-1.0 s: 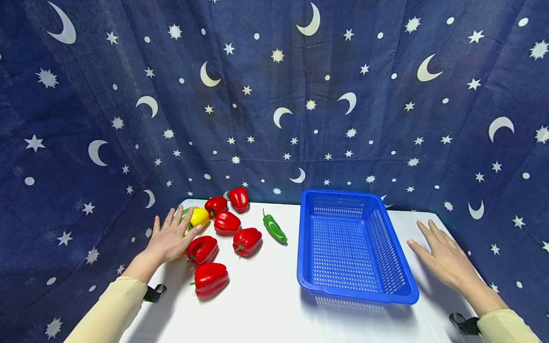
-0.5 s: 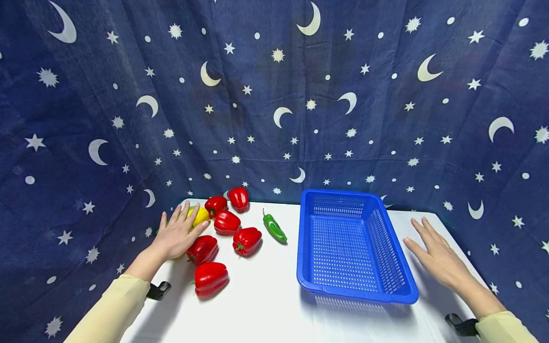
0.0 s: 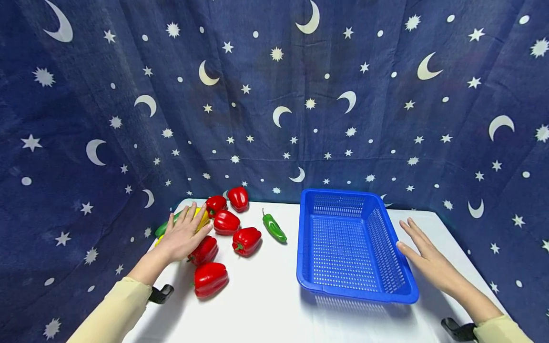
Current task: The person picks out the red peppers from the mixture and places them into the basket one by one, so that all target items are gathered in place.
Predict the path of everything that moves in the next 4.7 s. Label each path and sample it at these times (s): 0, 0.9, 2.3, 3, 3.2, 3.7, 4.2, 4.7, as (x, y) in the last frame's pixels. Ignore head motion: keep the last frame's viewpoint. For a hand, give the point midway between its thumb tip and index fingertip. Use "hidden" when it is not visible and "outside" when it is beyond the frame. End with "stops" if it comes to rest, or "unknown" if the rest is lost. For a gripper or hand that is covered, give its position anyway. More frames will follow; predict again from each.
left hand: (209, 217) (224, 234) (233, 237) (240, 232) (244, 231) (248, 234) (250, 238) (249, 242)
right hand: (404, 232) (404, 249) (411, 285) stops

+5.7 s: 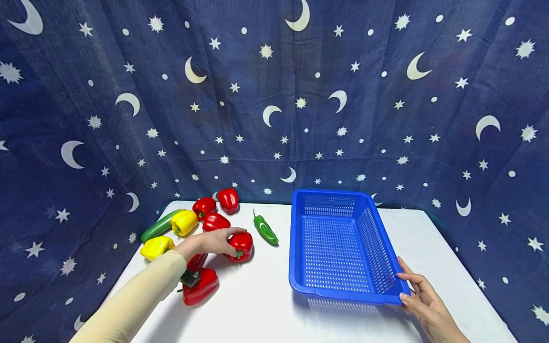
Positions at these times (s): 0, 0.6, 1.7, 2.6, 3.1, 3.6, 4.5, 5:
red bell pepper: (240, 247) (243, 228) (320, 211) (348, 205) (354, 207) (352, 217) (350, 223) (349, 223)
left hand: (242, 246) (246, 227) (323, 207) (352, 202) (358, 206) (355, 214) (353, 223) (352, 222)

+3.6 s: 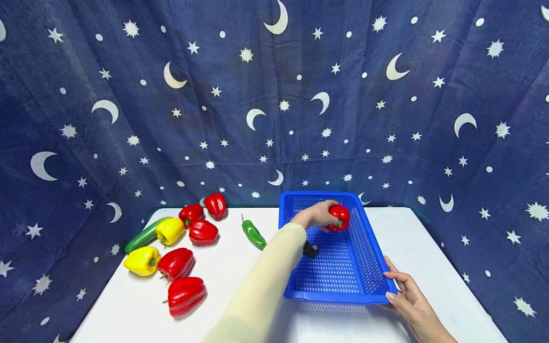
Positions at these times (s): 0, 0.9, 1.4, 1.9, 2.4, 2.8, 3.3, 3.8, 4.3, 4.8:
left hand: (342, 215) (340, 223) (339, 223) (341, 221) (339, 220) (340, 215) (343, 203) (338, 203) (322, 209) (278, 220)

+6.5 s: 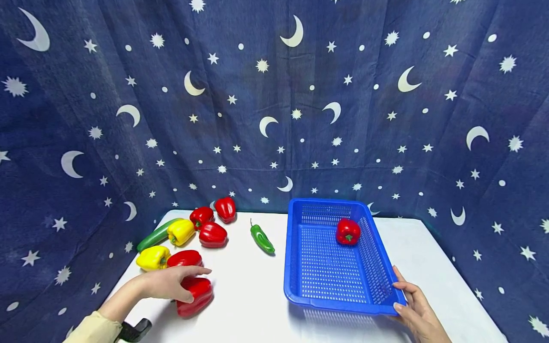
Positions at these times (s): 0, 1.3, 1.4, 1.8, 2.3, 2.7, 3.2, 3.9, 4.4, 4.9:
red bell pepper: (195, 296) (215, 293) (215, 293) (217, 293) (220, 293) (220, 293) (220, 293) (220, 287) (223, 262) (239, 249)
left hand: (201, 289) (219, 286) (217, 290) (217, 291) (220, 290) (220, 292) (221, 291) (221, 284) (223, 259) (240, 245)

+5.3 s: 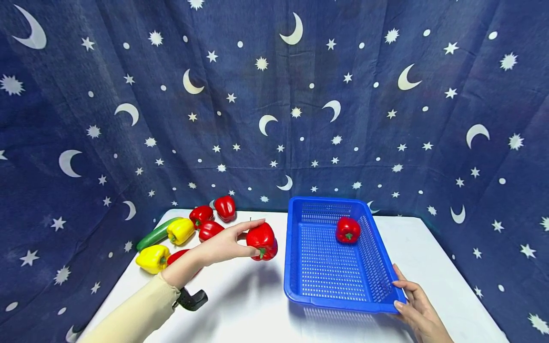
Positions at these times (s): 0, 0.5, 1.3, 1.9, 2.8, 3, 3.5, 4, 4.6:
red bell pepper: (262, 241) (283, 232) (310, 218) (319, 208) (328, 211) (329, 215) (327, 222) (324, 227) (324, 232)
left hand: (263, 238) (285, 227) (313, 215) (322, 204) (331, 207) (332, 212) (330, 219) (327, 225) (328, 229)

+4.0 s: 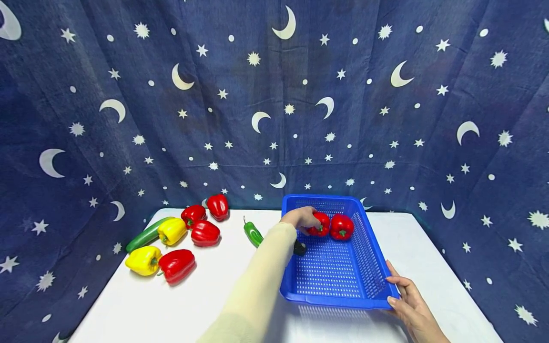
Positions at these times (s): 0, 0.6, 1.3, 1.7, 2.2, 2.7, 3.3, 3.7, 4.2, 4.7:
left hand: (321, 222) (323, 226) (322, 224) (321, 224) (317, 225) (318, 224) (322, 215) (327, 211) (330, 215) (317, 216)

